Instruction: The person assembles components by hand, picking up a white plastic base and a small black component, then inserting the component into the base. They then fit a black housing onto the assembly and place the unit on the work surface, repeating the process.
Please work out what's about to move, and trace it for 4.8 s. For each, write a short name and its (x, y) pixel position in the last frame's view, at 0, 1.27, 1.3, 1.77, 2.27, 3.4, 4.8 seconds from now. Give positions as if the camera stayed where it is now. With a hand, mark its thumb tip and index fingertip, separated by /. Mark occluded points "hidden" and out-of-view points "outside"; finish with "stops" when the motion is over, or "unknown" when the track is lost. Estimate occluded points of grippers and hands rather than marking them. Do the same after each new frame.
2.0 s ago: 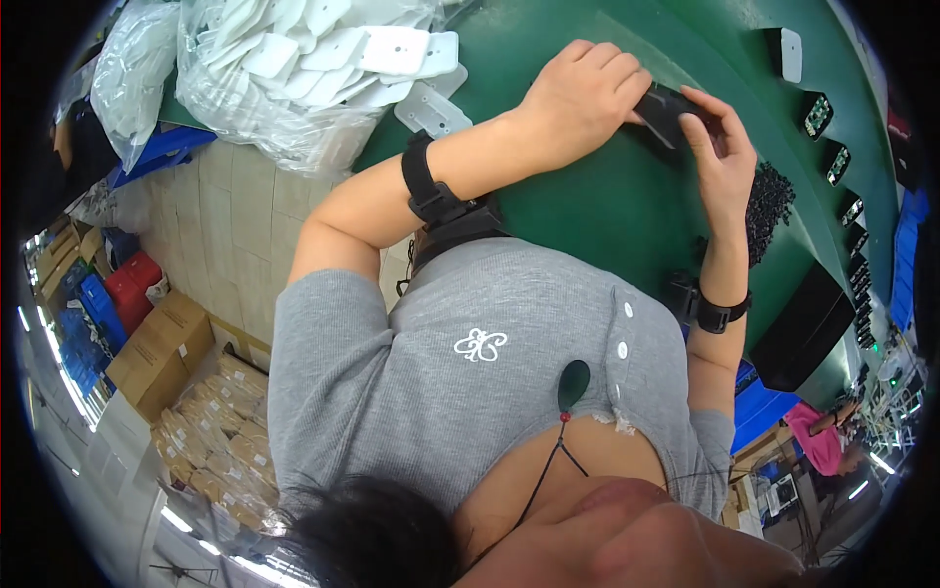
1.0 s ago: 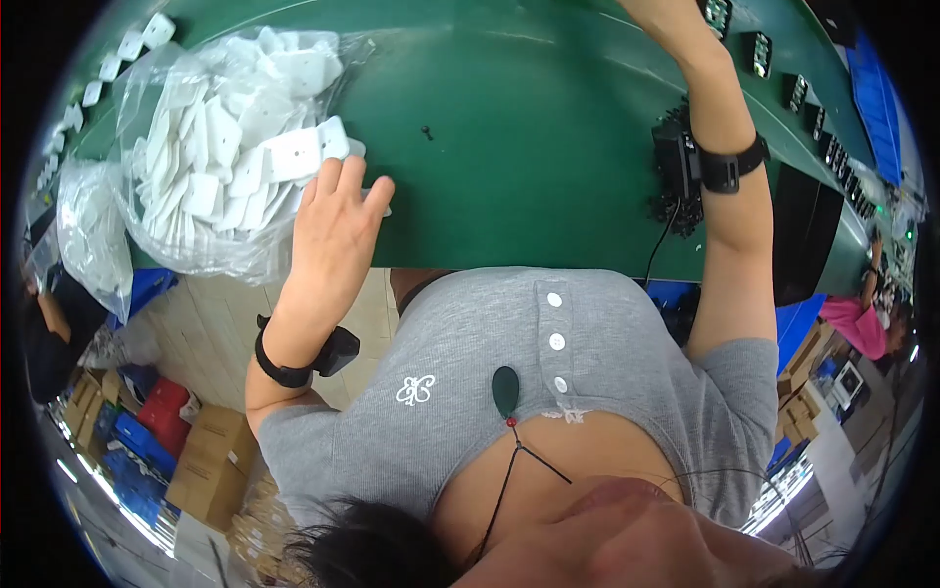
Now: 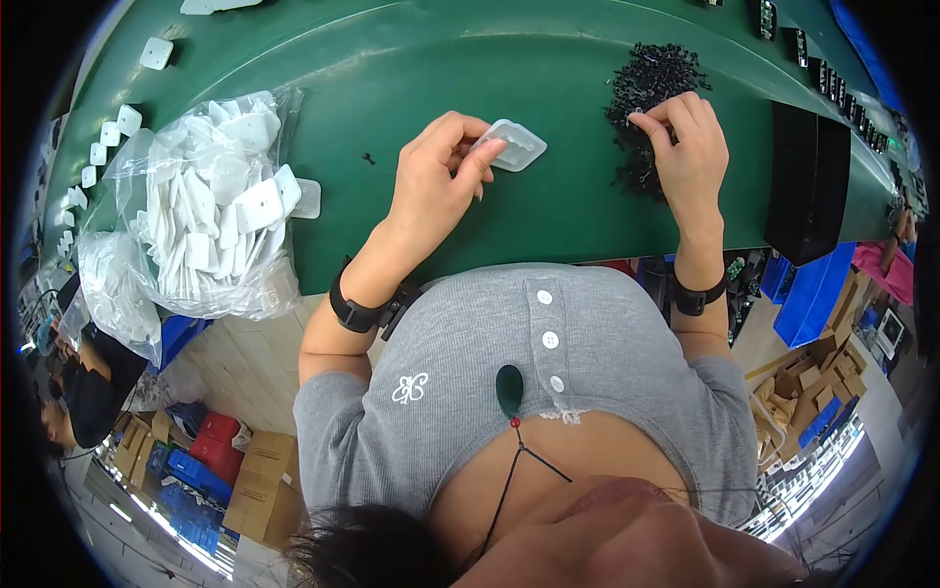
white plastic base: (510, 146) (517, 118) (519, 118) (514, 113) (524, 123) (502, 91) (533, 79)
small black pin: hidden (515, 120) (516, 120) hidden hidden (506, 89) hidden
black housing: hidden hidden hidden hidden hidden (587, 64) (520, 63)
left hand: (499, 143)/(492, 141) (500, 127)/(502, 117) (500, 129)/(502, 120) (503, 125)/(496, 130) (503, 129)/(507, 131) (475, 110)/(485, 65) (505, 96)/(488, 67)
right hand: (645, 111)/(655, 112) (532, 123)/(543, 116) (530, 123)/(542, 116) (511, 135)/(534, 133) (519, 135)/(540, 114) (593, 72)/(607, 39) (530, 78)/(527, 31)

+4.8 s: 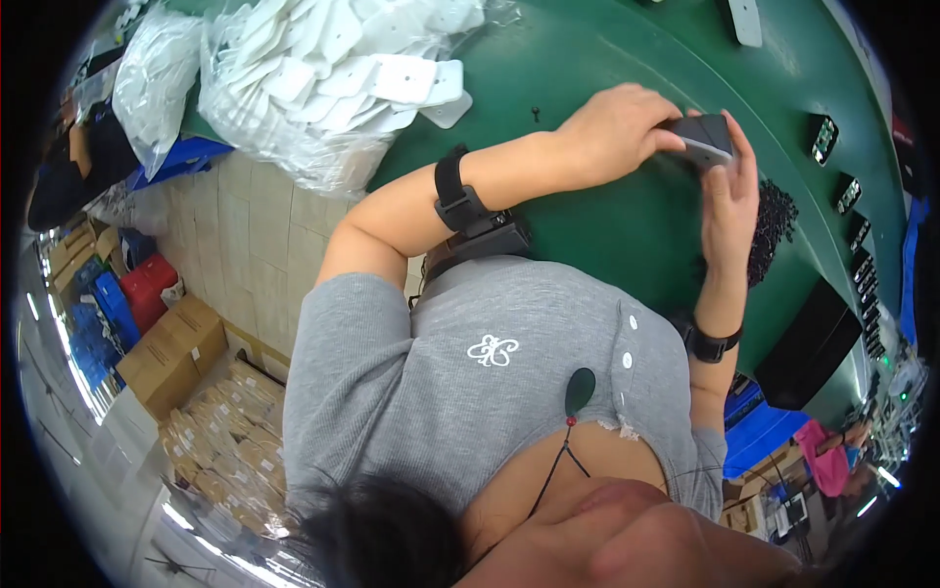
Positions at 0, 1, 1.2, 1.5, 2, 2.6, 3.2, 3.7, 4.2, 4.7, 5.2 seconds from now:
white plastic base: hidden hidden hidden (447, 53) (645, 180) (691, 185) (687, 176) (684, 169) (683, 179) (651, 141) (663, 129)
small black pin: hidden hidden hidden hidden hidden (718, 194) (685, 175) (673, 159) (660, 144) (648, 130) (662, 118)
left hand: (674, 147)/(675, 117) (403, 99)/(409, 60) (387, 88)/(396, 53) (415, 56)/(429, 35) (634, 163)/(656, 146) (685, 184)/(699, 177) (667, 174)/(670, 166) (670, 180)/(665, 175) (671, 173)/(667, 171) (652, 105)/(645, 107) (658, 145)/(667, 90)
right hand: (703, 150)/(717, 114) (782, 53)/(792, 61) (809, 88)/(820, 90) (796, 197)/(803, 189) (764, 200)/(774, 198) (726, 202)/(728, 201) (687, 188)/(694, 191) (675, 185)/(678, 184) (694, 182)/(718, 182) (738, 140)/(754, 127) (756, 111)/(776, 91)

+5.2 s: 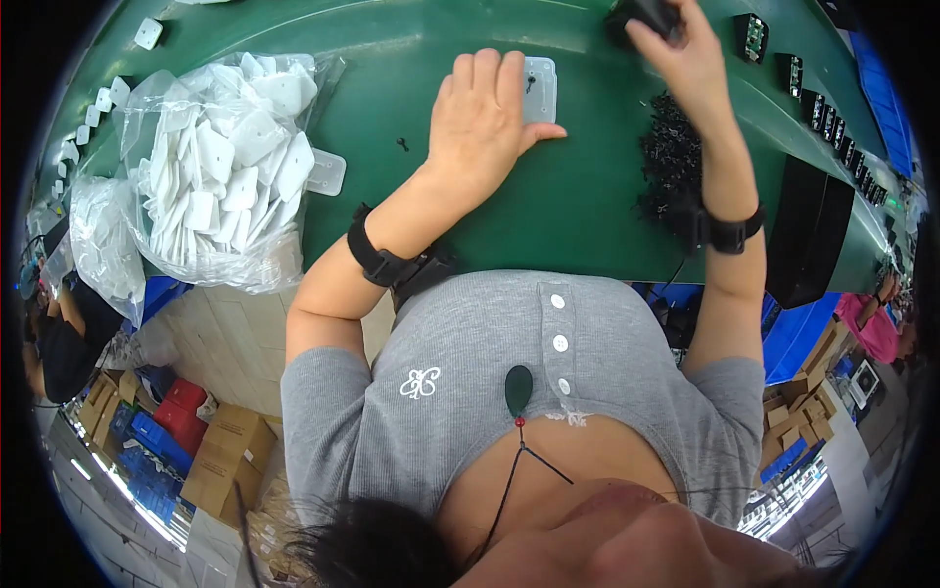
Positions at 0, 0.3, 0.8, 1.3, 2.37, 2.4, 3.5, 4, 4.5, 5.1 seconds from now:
white plastic base: (536, 93) (558, 77) (541, 87) hidden outside outside outside outside outside outside
small black pin: (530, 82) (567, 72) hidden hidden hidden hidden hidden hidden hidden hidden
black housing: (645, 18) (632, 69) (568, 69) (551, 69) hidden hidden outside outside hidden hidden
white plastic base: hidden hidden hidden hidden hidden hidden hidden hidden (248, 128) (470, 108)
left hand: (541, 110)/(519, 53) (526, 102)/(537, 54) (516, 73)/(549, 39) (499, 96)/(538, 59) (235, 162)/(216, 142) (233, 163)/(214, 143) (215, 160)/(203, 142) (194, 169)/(186, 152) (236, 149)/(242, 110) (441, 110)/(455, 99)
right hand: (632, 24)/outside (636, 81)/(645, 48) (589, 85)/(580, 47) (576, 93)/(560, 59) outside outside outside outside outside (713, 84)/(725, 74)

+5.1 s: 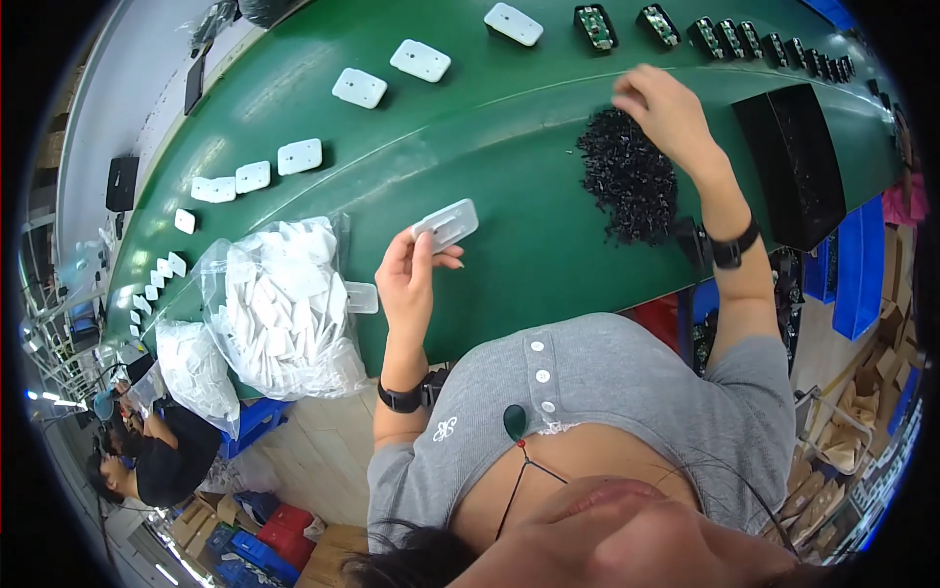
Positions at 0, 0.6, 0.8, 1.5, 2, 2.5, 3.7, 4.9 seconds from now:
white plastic base: (445, 225) (515, 203) (540, 186) (513, 178) (514, 191) (511, 193) (487, 171) hidden
small black pin: hidden hidden (566, 155) (522, 194) (516, 198) hidden (486, 163) hidden
black housing: hidden hidden hidden hidden hidden hidden (563, 49) (472, 169)
left hand: (424, 234)/(432, 222) (507, 208)/(510, 184) (530, 195)/(540, 177) (518, 201)/(518, 190) (505, 207)/(505, 186) (503, 208)/(506, 206) (494, 164)/(464, 134) (459, 192)/(457, 154)
right hand: (616, 97)/(621, 81) (633, 148)/(644, 147) (595, 149)/(590, 148) (531, 203)/(533, 192) (530, 204)/(532, 195) (518, 206)/(525, 203) (555, 41)/(560, 11) (495, 167)/(471, 148)

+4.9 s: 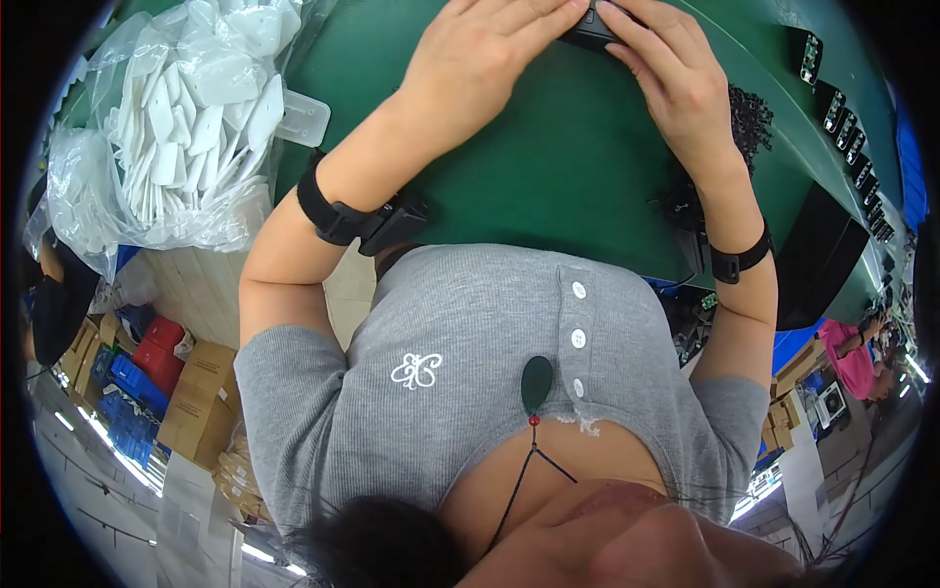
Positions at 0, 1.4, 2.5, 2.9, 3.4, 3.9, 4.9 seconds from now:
white plastic base: hidden hidden (627, 110) (684, 125) (670, 115) (658, 110) (653, 104)
small black pin: hidden hidden hidden hidden (671, 124) (662, 112) (650, 106)
left hand: (540, 35)/outside (186, 81)/(156, 107) (615, 107)/(637, 96) (671, 128)/(695, 121) (664, 126)/(676, 119) (639, 109)/(665, 92) (642, 120)/(644, 111)
right hand: (622, 45)/(620, 6) outside (732, 132)/(743, 134) (701, 136)/(687, 139) (670, 128)/(677, 130) (667, 131)/(680, 129) (653, 120)/(659, 124)

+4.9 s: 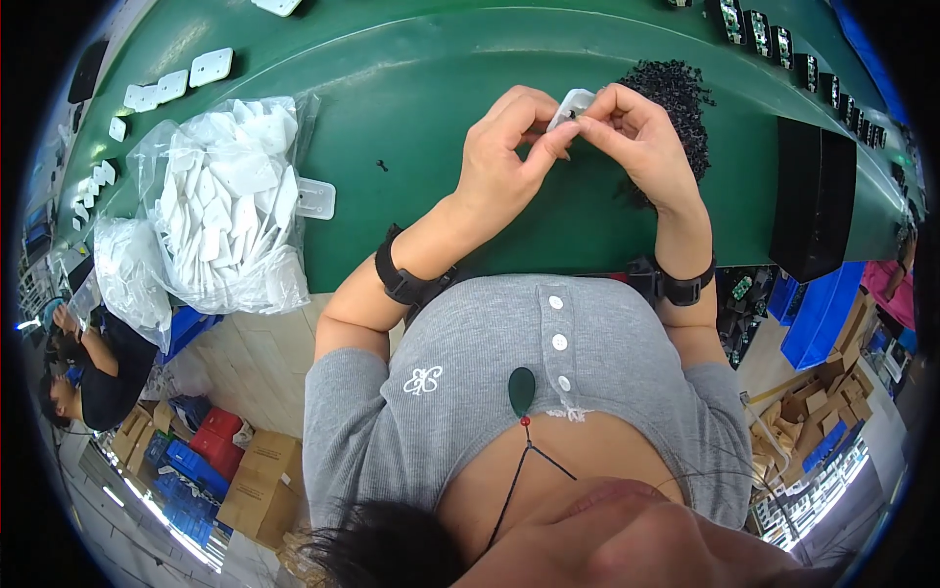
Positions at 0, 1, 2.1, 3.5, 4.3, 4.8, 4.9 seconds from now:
white plastic base: (571, 112) (566, 118) (572, 104) (571, 102) (566, 89) stops
small black pin: (573, 115) hidden (573, 110) (569, 108) (557, 95) (564, 98) (566, 101)
left hand: (565, 129)/(564, 121) (552, 111)/(552, 116) (558, 104)/(559, 103) (561, 113)/(556, 111) (555, 105)/(548, 101) stops
right hand: (579, 126)/(587, 127) (563, 128)/(580, 106) (576, 124)/(581, 107) (577, 116)/(585, 109) (573, 118)/(579, 95) stops

